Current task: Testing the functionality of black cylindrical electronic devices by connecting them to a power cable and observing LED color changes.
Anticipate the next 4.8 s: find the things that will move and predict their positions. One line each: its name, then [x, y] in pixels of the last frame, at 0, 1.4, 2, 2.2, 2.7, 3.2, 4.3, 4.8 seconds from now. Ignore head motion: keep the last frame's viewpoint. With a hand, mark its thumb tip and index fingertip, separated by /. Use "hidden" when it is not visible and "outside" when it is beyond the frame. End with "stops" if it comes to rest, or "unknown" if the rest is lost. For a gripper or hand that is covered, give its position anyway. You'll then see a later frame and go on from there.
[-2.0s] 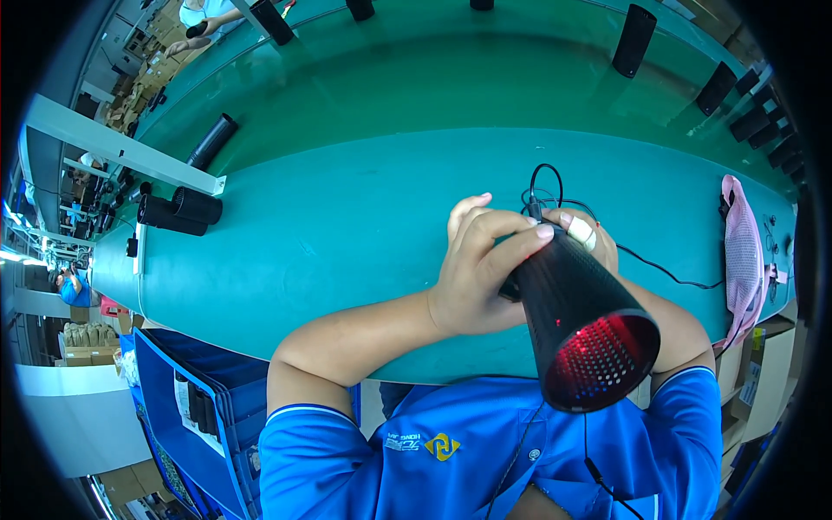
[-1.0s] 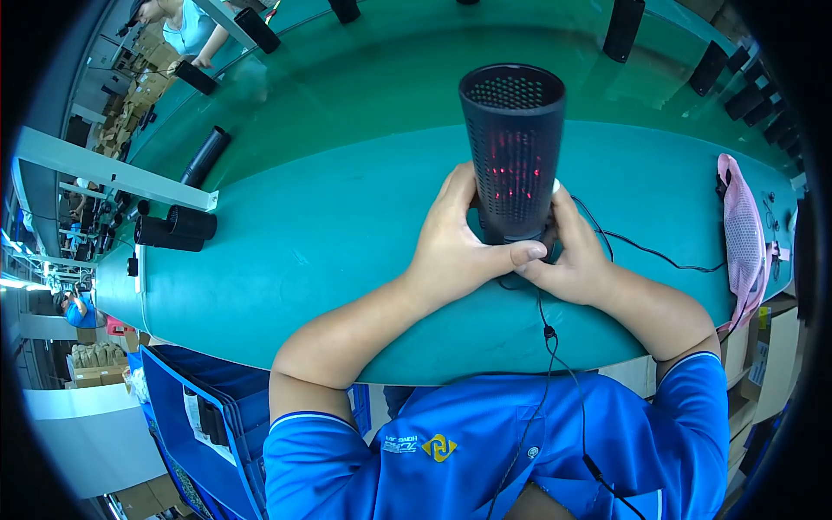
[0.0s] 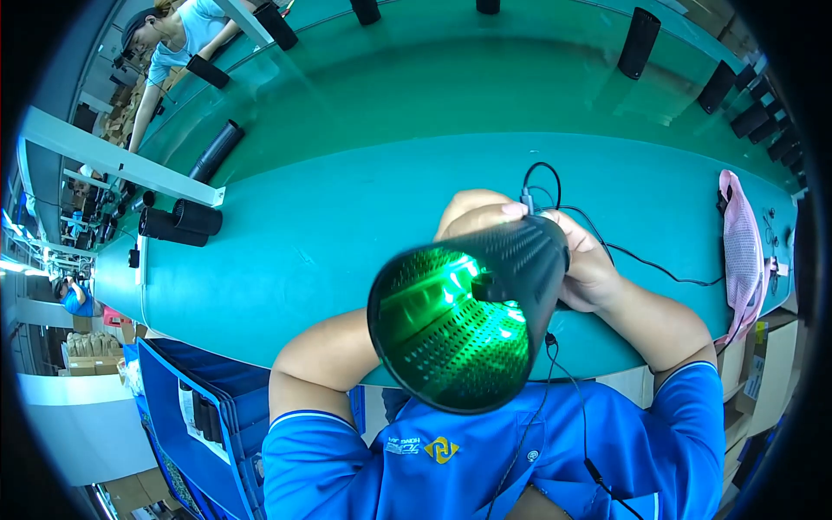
black perforated cylindrical device: [481, 299] [582, 335] [572, 330] [577, 329] [573, 331] [559, 328] [353, 197] [327, 146]
black power cable: [556, 182] [560, 195] [563, 200] [561, 198] [557, 198] [564, 206] [503, 316] [571, 272]
left hand: [535, 286]/[523, 210] [544, 294]/[560, 257] [539, 290]/[556, 253] [540, 290]/[557, 255] [537, 286]/[551, 256] [536, 304]/[555, 254] [406, 278]/[376, 151] [387, 212]/[310, 90]
right hand: [549, 253]/[531, 223] [525, 265]/[516, 260] [536, 263]/[522, 252] [534, 264]/[517, 241] [520, 265]/[512, 255] [521, 252]/[508, 256] [494, 272]/[485, 262] [616, 195]/[607, 158]

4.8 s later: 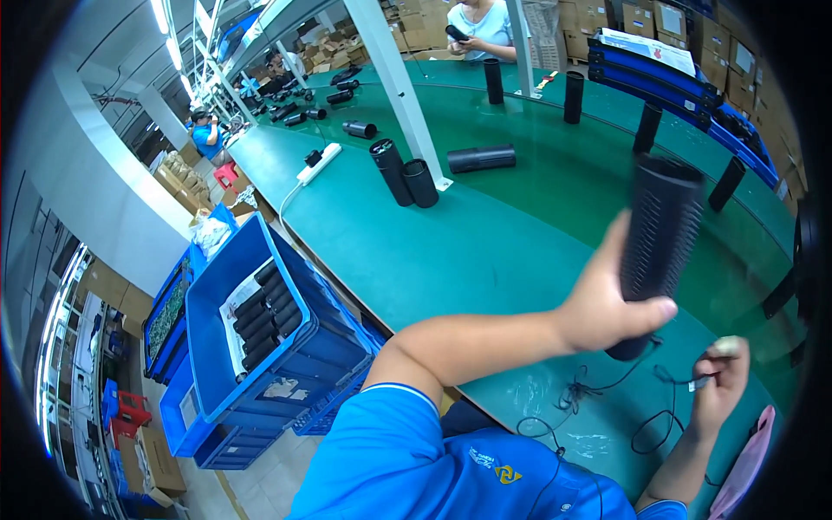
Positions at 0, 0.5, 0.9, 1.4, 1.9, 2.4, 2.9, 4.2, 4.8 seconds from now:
black perforated cylindrical device: [654, 256] [656, 231] [662, 192] [679, 218] stops
black perforated cylindrical device: [482, 159] [482, 159] [482, 159] [482, 159] [522, 136] [648, 235] [655, 241] [652, 238] [656, 255]
black power cable: [668, 396] [658, 387] [673, 399] [670, 381] [658, 377] [664, 374] [666, 365] [670, 342] [672, 354]
left hand: [658, 303]/[645, 213] [670, 252]/[660, 204] [669, 208]/[653, 171] [556, 170]/[542, 135] [522, 155]/[515, 148] [633, 245]/[662, 246] [624, 246]/[661, 242] [634, 274]/[652, 233] [638, 270]/[654, 246]
right hand: [714, 361]/[720, 339] [702, 348]/[702, 348] [752, 327]/[734, 335] [748, 337]/[727, 342] [722, 329]/[702, 345] [691, 352]/[678, 360] [679, 342]/[670, 358] [668, 334]/[665, 328] [655, 356]/[666, 311]

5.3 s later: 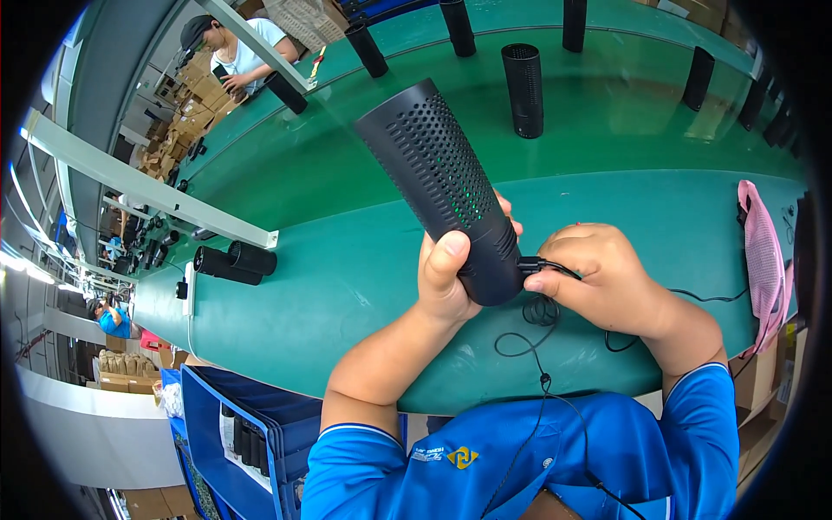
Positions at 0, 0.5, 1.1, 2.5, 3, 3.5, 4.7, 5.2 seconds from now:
black perforated cylindrical device: [445, 192] [446, 193] [449, 190] [597, 341] [595, 338] stops
black power cable: [567, 270] [568, 270] [570, 251] [581, 226] stops
left hand: [452, 239]/[481, 185] [453, 233]/[483, 182] [442, 230]/[479, 163] [576, 318]/[598, 279] [574, 315]/[595, 276] stops
right hand: [536, 288]/[546, 281] [537, 283]/[543, 279] [551, 279]/[555, 271] [568, 302]/[579, 261] [565, 300]/[578, 260] stops

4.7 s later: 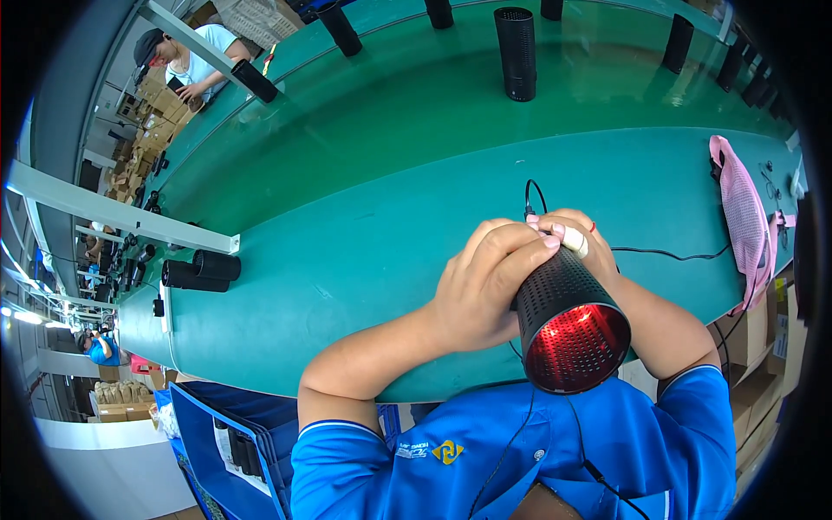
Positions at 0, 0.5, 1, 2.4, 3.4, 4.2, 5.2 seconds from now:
black perforated cylindrical device: [566, 311] [566, 313] [566, 320] [582, 333] [589, 326] [556, 257] [568, 259]
black power cable: [538, 191] [538, 192] [535, 194] [542, 208] [537, 209] [520, 201] [524, 204]
left hand: [541, 284]/[557, 244] [542, 285]/[556, 243] [540, 286]/[555, 251] [553, 300]/[567, 262] [551, 304]/[567, 261] [537, 293]/[532, 220] [541, 291]/[538, 218]
right hand: [535, 267]/[536, 225] [534, 269]/[537, 226] [531, 273]/[544, 235] [547, 270]/[538, 252] [537, 266]/[526, 266] [534, 257]/[515, 257] [534, 267]/[533, 226]

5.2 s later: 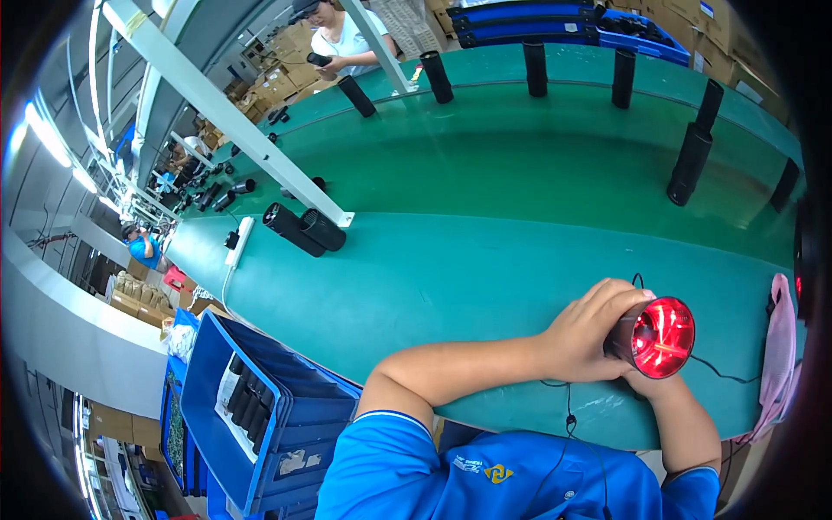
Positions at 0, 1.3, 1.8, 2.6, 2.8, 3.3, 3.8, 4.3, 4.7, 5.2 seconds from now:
black perforated cylindrical device: [649, 335] [635, 365] [634, 370] [621, 400] [632, 397] [640, 391] [603, 257] [510, 312] [433, 294] [483, 220]
black power cable: [640, 278] [648, 275] [648, 272] [654, 288] [651, 288] [644, 287] [646, 319] [595, 360] [608, 345] [607, 318]
left hand: [622, 354]/[648, 292] [621, 353]/[648, 312] [620, 352]/[645, 316] [627, 370]/[648, 338] [629, 364]/[651, 337] [628, 362]/[653, 330] [623, 308]/[615, 232] [544, 349]/[543, 240] [493, 335]/[482, 227] [511, 217]/[511, 181]
right hand: [616, 336]/[626, 302] [608, 344]/[629, 300] [610, 337]/[631, 300] [623, 341]/[619, 337] [621, 339]/[619, 330] [611, 342]/[608, 332] [597, 374]/[580, 378] [590, 338]/[586, 339] [621, 268]/[622, 259] [611, 241]/[601, 255]

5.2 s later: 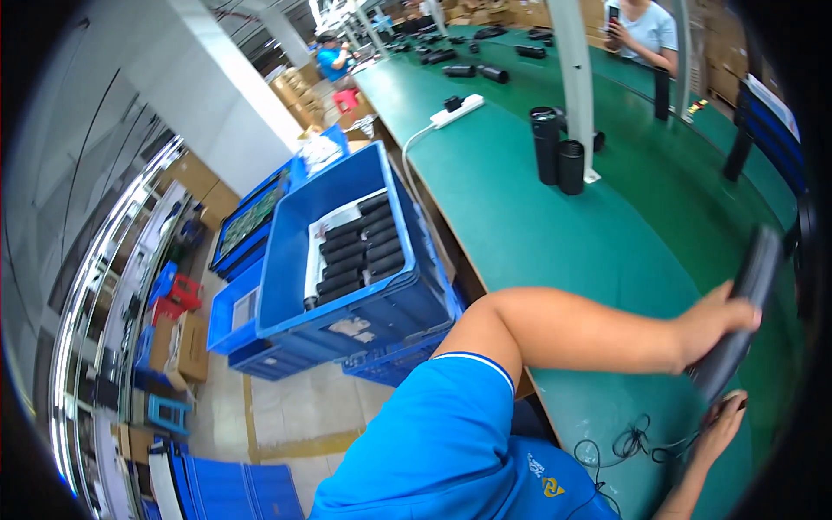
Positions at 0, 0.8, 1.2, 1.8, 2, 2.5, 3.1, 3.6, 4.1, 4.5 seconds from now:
black perforated cylindrical device: [738, 312] [731, 226] [738, 248] stops
black perforated cylindrical device: [589, 136] [589, 136] [589, 136] [586, 132] [612, 133] [757, 260] hidden hidden [746, 424] hidden
black power cable: [676, 445] [682, 431] [670, 457] [694, 443] [690, 447] [698, 433] [699, 449] [705, 455] [698, 457] [724, 432]
left hand: [744, 326]/[750, 296] [725, 263]/[719, 217] [703, 203]/[698, 174] [608, 153]/[594, 137] [617, 154]/[612, 145] [712, 198]/[689, 152] [759, 352]/[776, 284] [739, 395]/[763, 297] [715, 443]/[769, 378] [751, 352]/[758, 310]
right hand: [735, 396]/[720, 398] [740, 365]/[733, 366] [745, 380]/[734, 388] [740, 379]/[726, 388] [735, 382]/[720, 393] [759, 374]/[746, 385] unknown

